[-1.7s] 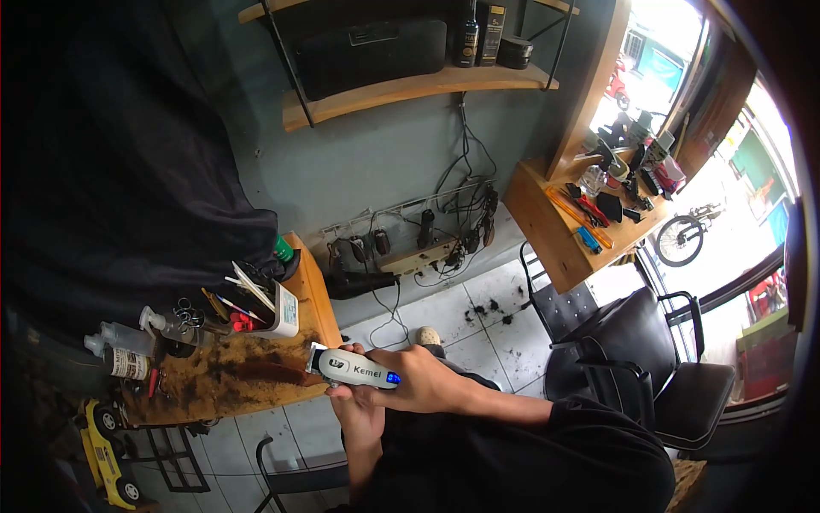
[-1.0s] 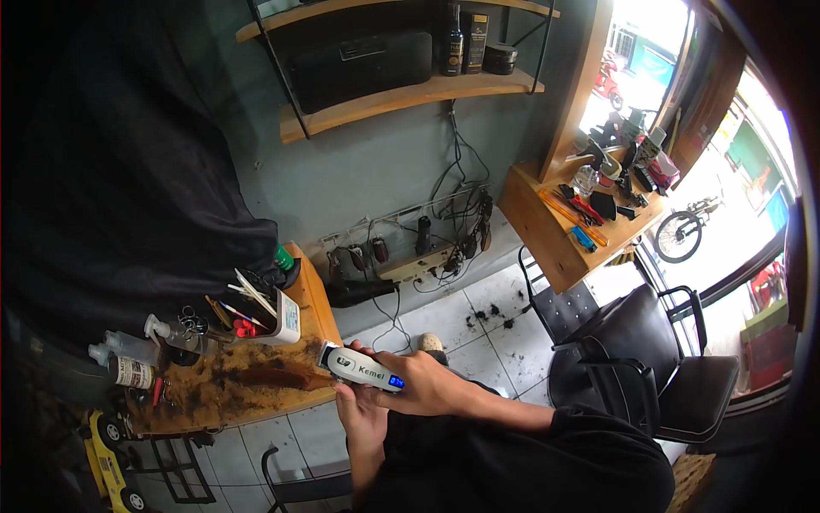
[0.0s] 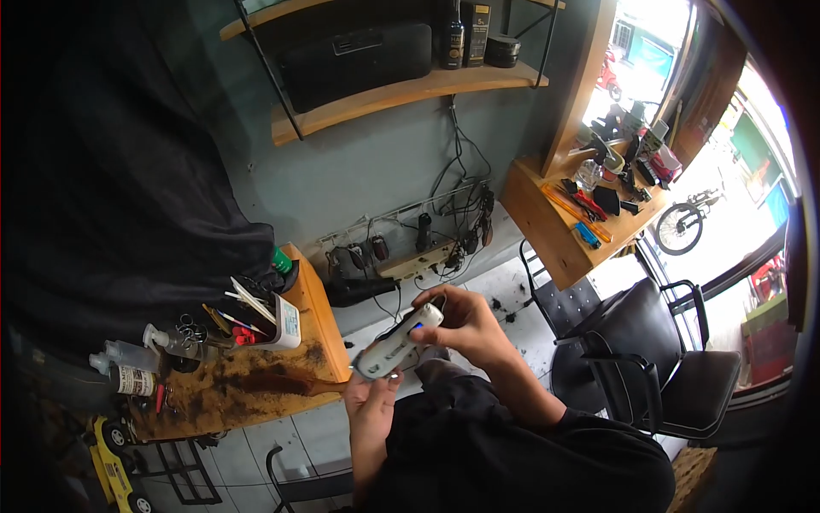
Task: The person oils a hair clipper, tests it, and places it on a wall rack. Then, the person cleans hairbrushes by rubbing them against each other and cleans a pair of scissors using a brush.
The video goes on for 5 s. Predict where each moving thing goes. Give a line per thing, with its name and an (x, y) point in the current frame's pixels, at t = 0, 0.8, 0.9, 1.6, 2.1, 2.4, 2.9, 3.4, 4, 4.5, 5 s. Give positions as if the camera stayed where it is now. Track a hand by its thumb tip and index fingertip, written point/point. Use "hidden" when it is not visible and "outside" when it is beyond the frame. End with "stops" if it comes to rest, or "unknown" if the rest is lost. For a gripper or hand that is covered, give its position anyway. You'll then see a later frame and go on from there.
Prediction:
white Kemei hair clipper: (397, 344) (403, 343) (400, 348) (406, 381) (401, 319) (434, 275) (471, 226) (483, 229) (479, 234) (475, 231) (468, 221)
left hand: (381, 380)/(373, 349) (412, 381)/(410, 355) (409, 384)/(405, 357) (417, 413)/(406, 385) (415, 347)/(390, 323) (440, 303)/(420, 283) (473, 255)/(444, 223) (489, 250)/(463, 226) (491, 263)/(464, 237) (472, 258)/(449, 238) (459, 254)/(425, 229)
right hand: (413, 332)/(413, 305) (398, 323)/(385, 310) (392, 331)/(380, 317) (400, 382)/(394, 354) (394, 315)/(387, 290) (433, 257)/(423, 244) (492, 205)/(469, 213) (508, 202)/(492, 211) (487, 208)/(487, 200) (479, 206)/(479, 197) (499, 199)/(486, 205)

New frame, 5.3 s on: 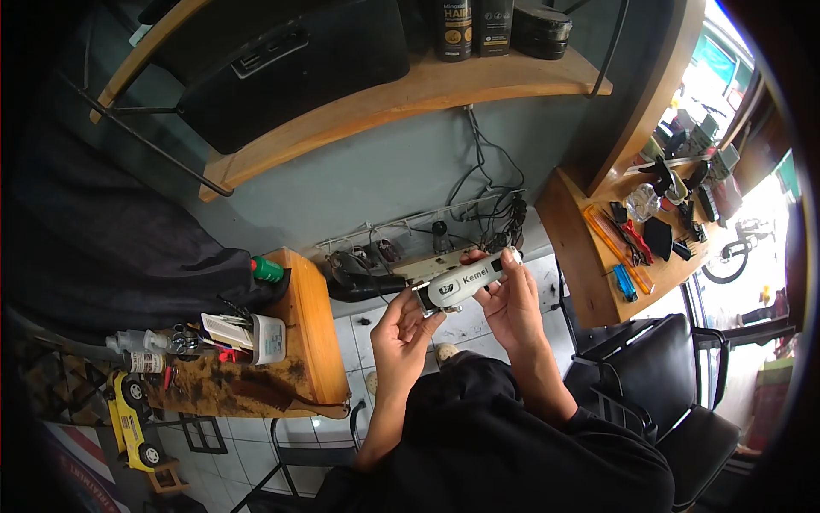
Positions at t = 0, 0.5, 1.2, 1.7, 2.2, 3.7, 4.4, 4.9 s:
white Kemei hair clipper: (464, 281) (450, 286) (431, 269) (417, 253) (419, 249) (409, 250) stops
wooden-handled brush: (282, 398) (282, 398) (282, 398) (282, 398) (282, 398) (282, 398) (270, 390) (224, 406)
left hand: (441, 315)/(419, 284) (440, 327)/(408, 297) (442, 303)/(410, 272) (444, 286)/(420, 258) (440, 280)/(422, 260) (296, 391)/(295, 389) (247, 446)/(249, 444) (220, 447)/(217, 442)
right hand: (507, 253)/(490, 255) (483, 250)/(458, 255) (419, 254)/(429, 254) (407, 244)/(418, 240) (415, 258)/(422, 237) (310, 386)/(300, 361) (292, 413)/(290, 401) (244, 425)/(237, 413)

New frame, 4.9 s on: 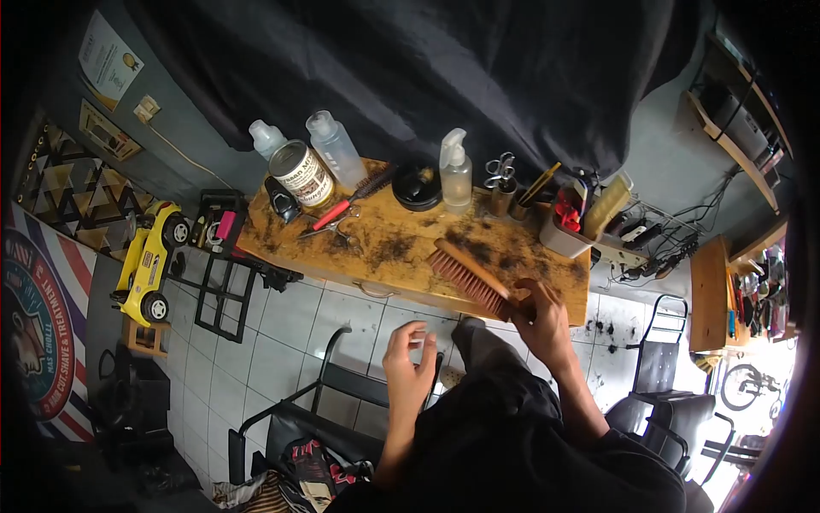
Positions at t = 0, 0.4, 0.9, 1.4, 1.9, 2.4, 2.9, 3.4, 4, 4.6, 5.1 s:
wooden-handled brush: (479, 280) (419, 234) (391, 225) (385, 251) (333, 270) (359, 237) (343, 244) (375, 231) (362, 223) (306, 269) (296, 234)
round hairbrush with red handle: (352, 198) (352, 198) (336, 206) (345, 210) (312, 240) (352, 233) (375, 236) (380, 224) (384, 221) (324, 242) (249, 259)
left hand: (433, 335)/(425, 327) (361, 215)/(347, 200) (338, 221)/(344, 205) (328, 222)/(331, 208) (307, 238)/(312, 244) (328, 249)/(329, 243) (346, 245)/(344, 236) (355, 245)/(352, 240) (356, 238)/(353, 227) (307, 266)/(300, 252) (247, 275)/(241, 272)
right hand: (517, 310)/(522, 291) (437, 255)/(445, 243) (420, 257)/(437, 237) (387, 296)/(409, 285) (315, 299)/(343, 288) (350, 270)/(379, 247) (350, 282)/(375, 255) (377, 274)/(406, 249) (374, 266)/(400, 234) (304, 287)/(313, 255) (291, 260)/(294, 233)

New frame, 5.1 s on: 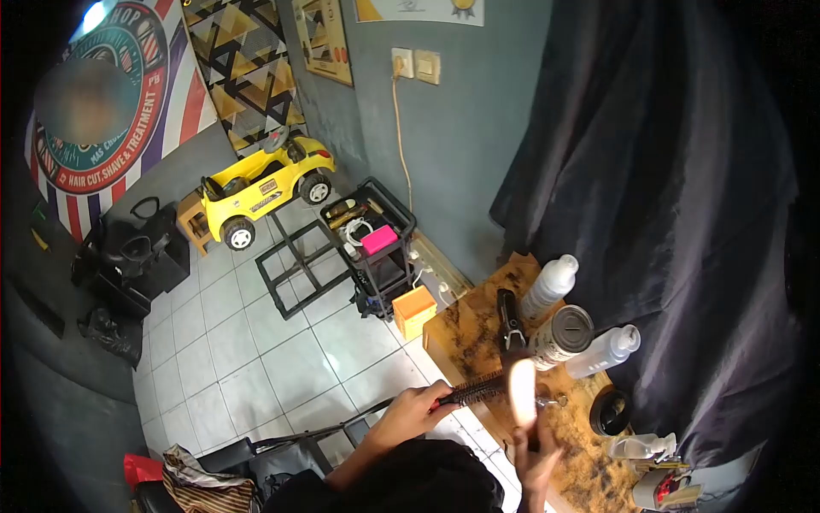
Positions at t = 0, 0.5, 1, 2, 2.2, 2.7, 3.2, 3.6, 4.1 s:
wooden-handled brush: (523, 398) (529, 346) (457, 329) (423, 330) (473, 315) (485, 325) (471, 320) (498, 313) (482, 331)
round hairbrush with red handle: (469, 392) (412, 367) (399, 347) (387, 342) (401, 335) (407, 337) (392, 341) (394, 348) (406, 360)
left hand: (456, 408)/(448, 395) (399, 382)/(394, 373) (381, 362)/(383, 362) (377, 354)/(383, 354) (385, 358)/(391, 355) (389, 362)/(395, 368) (378, 359)/(382, 363) (375, 357)/(378, 367) (388, 375)/(383, 374)
right hand: (514, 430)/(533, 407) (512, 386)/(536, 365) (460, 365)/(475, 345) (432, 367)/(441, 343) (469, 355)/(480, 334) (472, 360)/(488, 345) (464, 360)/(483, 336) (490, 353)/(508, 333) (473, 369)/(492, 349)

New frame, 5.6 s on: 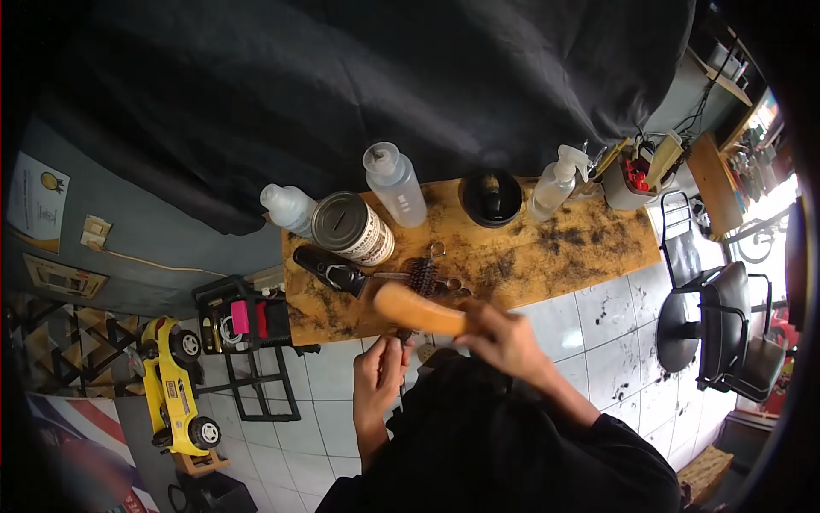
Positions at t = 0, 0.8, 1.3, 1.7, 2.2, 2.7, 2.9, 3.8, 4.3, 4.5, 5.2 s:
wooden-handled brush: (425, 313) (501, 248) (530, 236) (486, 299) (475, 330) (473, 347) (513, 249) (470, 349) (484, 326) (513, 268) (530, 222)
round hairbrush with red handle: (414, 295) (457, 304) (467, 310) (479, 302) (478, 300) (483, 297) (476, 307) (475, 288) (484, 290) (480, 322) (470, 310)
left hand: (403, 341)/(406, 353) (445, 336)/(450, 342) (460, 336)/(450, 335) (473, 338)/(458, 336) (462, 339)/(455, 337) (477, 338)/(462, 327) (477, 337)/(464, 337) (450, 333)/(463, 334) (463, 328)/(473, 325) (458, 332)/(471, 338) (459, 339)/(475, 338)
right hand: (463, 341)/(467, 309) (524, 285)/(532, 256) (539, 282)/(551, 256) (514, 330)/(517, 295) (508, 350)/(509, 317) (508, 359)/(506, 324) (530, 288)/(541, 251) (510, 356)/(507, 323) (516, 346)/(516, 312) (538, 297)/(543, 265) (544, 272)/(549, 244)

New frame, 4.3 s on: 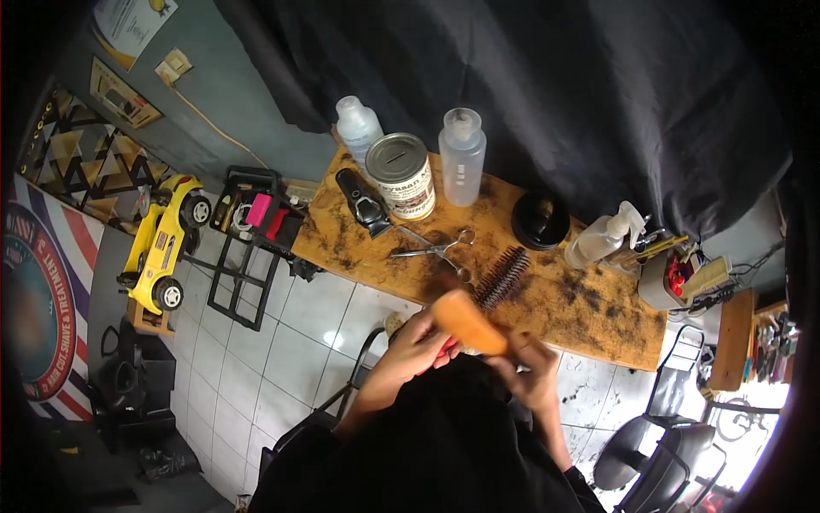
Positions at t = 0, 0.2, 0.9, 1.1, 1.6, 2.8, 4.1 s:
wooden-handled brush: (471, 326) (526, 289) (564, 256) (471, 341) (518, 299) (451, 343) (516, 251)
round hairbrush with red handle: (491, 292) (470, 317) (468, 301) (456, 283) (457, 294) (480, 290) (460, 295)
left hand: (452, 315)/(462, 319) (445, 315)/(454, 328) (444, 321)/(457, 331) (432, 312)/(441, 320) (445, 323)/(440, 315) (448, 311)/(450, 312) (440, 328)/(439, 323)
right hand: (489, 362)/(507, 330) (534, 329)/(555, 301) (552, 309)/(570, 287) (487, 366)/(503, 334) (517, 339)/(541, 309) (474, 370)/(493, 333) (520, 298)/(542, 273)

